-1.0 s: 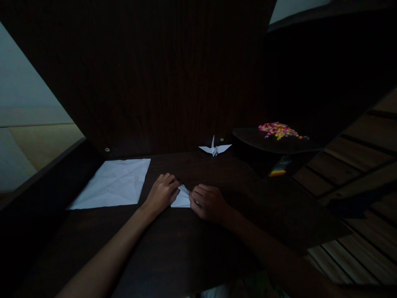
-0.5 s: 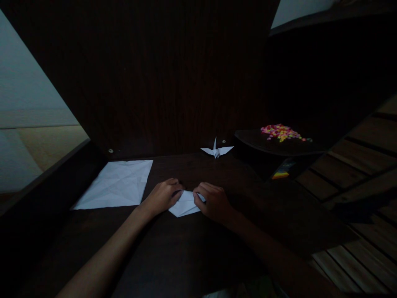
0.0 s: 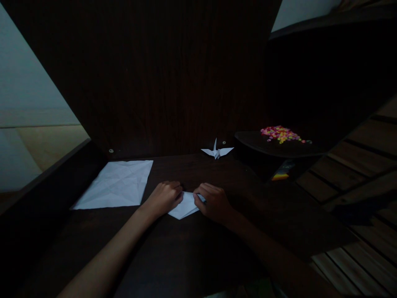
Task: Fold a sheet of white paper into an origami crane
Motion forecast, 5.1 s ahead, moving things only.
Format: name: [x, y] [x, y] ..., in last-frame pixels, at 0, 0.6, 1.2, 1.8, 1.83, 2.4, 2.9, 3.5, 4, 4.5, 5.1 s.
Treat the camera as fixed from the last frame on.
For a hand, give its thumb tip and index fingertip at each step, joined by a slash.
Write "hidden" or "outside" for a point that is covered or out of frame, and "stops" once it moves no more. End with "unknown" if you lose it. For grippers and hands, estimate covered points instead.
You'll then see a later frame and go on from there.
partly folded white paper: [186, 204] [186, 203] [191, 201] [193, 199] [193, 199] [193, 198] [193, 199] [191, 199] [191, 195] [195, 197] [189, 190]
left hand: [182, 194]/[179, 196] [182, 193]/[183, 192] [191, 198]/[196, 189] [191, 198]/[195, 188] [191, 198]/[195, 188] [191, 198]/[195, 188] [188, 199]/[196, 187] [189, 198]/[193, 187] [185, 195]/[191, 188] [193, 206]/[197, 193] [193, 200]/[190, 183]
right hand: [197, 195]/[196, 198] [196, 195]/[196, 196] [198, 192]/[199, 195] [202, 192]/[196, 192] [202, 192]/[196, 192] [202, 193]/[198, 193] [202, 193]/[195, 192] [202, 200]/[196, 193] [200, 192]/[192, 186] [199, 180]/[191, 178] [193, 189]/[187, 182]

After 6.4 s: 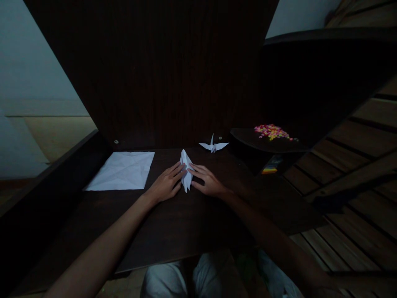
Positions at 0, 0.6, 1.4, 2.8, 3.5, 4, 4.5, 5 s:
partly folded white paper: [186, 171] [184, 165] [193, 166] [195, 161] [196, 161] [193, 161] [197, 160] [198, 163]
left hand: [180, 183]/[188, 171] [182, 181]/[184, 175] [180, 182]/[185, 176] [181, 175]/[182, 174] [183, 172]/[184, 169] [184, 175]/[184, 171] [185, 173]/[185, 168] [184, 171]/[184, 170]
right hand: [192, 184]/[187, 169] [197, 179]/[191, 174] [200, 174]/[197, 161] [200, 171]/[198, 173] [196, 175]/[193, 171] [196, 174]/[194, 168] [199, 171]/[196, 169] [198, 172]/[195, 169]

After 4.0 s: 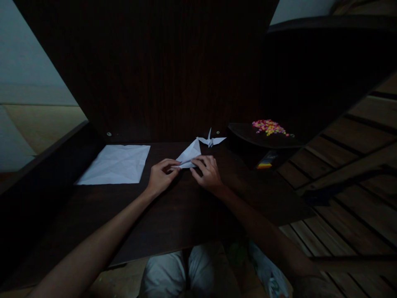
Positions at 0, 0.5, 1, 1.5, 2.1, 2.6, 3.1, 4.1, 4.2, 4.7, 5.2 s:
partly folded white paper: [190, 156] [194, 155] [195, 158] [195, 157] [195, 156] [193, 156] [195, 162] [194, 175] [194, 175] [195, 174] [196, 179]
left hand: [181, 169]/[181, 166] [181, 167]/[181, 162] [180, 165]/[180, 165] [178, 164]/[178, 166] [181, 167]/[181, 162] [181, 168]/[183, 165] [186, 171]/[188, 170] [187, 173]/[186, 170] [187, 173]/[187, 170] [183, 167]/[182, 168] [187, 168]/[187, 168]

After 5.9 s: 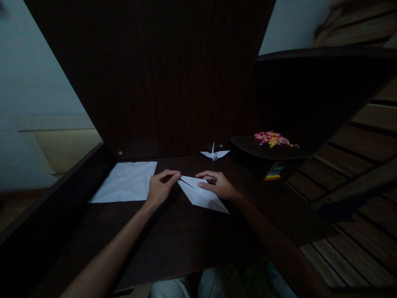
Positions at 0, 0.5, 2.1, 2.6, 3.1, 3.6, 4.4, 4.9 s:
partly folded white paper: [201, 193] [200, 201] [184, 185] [190, 183] [193, 183] stops
left hand: [180, 176]/[180, 175] [186, 192]/[187, 193] [185, 184]/[186, 180] [189, 182]/[188, 173] [193, 190]/[192, 188] [194, 194]/[192, 192] stops
right hand: [199, 185]/[196, 178] [194, 195]/[189, 187] [199, 181]/[199, 170] [201, 174]/[204, 170] [201, 176]/[202, 170] [204, 172]/[202, 172] [210, 170]/[205, 168] [210, 169]/[208, 169]

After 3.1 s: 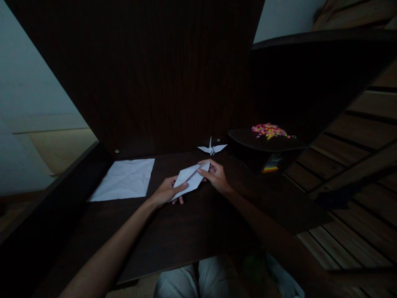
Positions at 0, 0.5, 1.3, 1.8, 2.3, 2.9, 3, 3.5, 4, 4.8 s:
partly folded white paper: [190, 178] [191, 178] [191, 179] [190, 179] [188, 184] stops
right hand: [198, 171]/[199, 165] [201, 167]/[199, 166] [207, 164]/[202, 163] [207, 163]/[205, 164] [205, 164]/[202, 164] [198, 167]/[198, 169] [197, 169]/[197, 170] [200, 167]/[199, 169] [201, 166]/[201, 168] [210, 160]/[202, 166]

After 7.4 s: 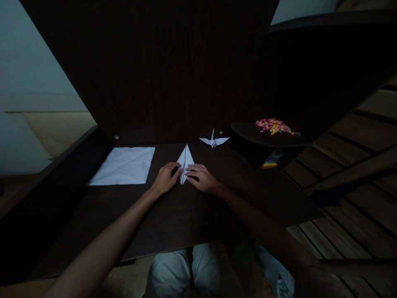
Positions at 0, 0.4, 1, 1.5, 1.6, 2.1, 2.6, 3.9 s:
partly folded white paper: [185, 162] [187, 171] [186, 176] stops
left hand: [182, 170]/[183, 167] [175, 175]/[183, 170] [176, 173]/[176, 171] [172, 170]/[174, 171] [170, 170]/[174, 171] [172, 169]/[172, 171] [170, 171]/[171, 174] [186, 183]/[179, 173]
right hand: [188, 179]/[183, 177] [190, 175]/[184, 170] [185, 180]/[183, 168] [184, 181]/[187, 167] [184, 181]/[187, 167] [186, 178]/[186, 167] stops

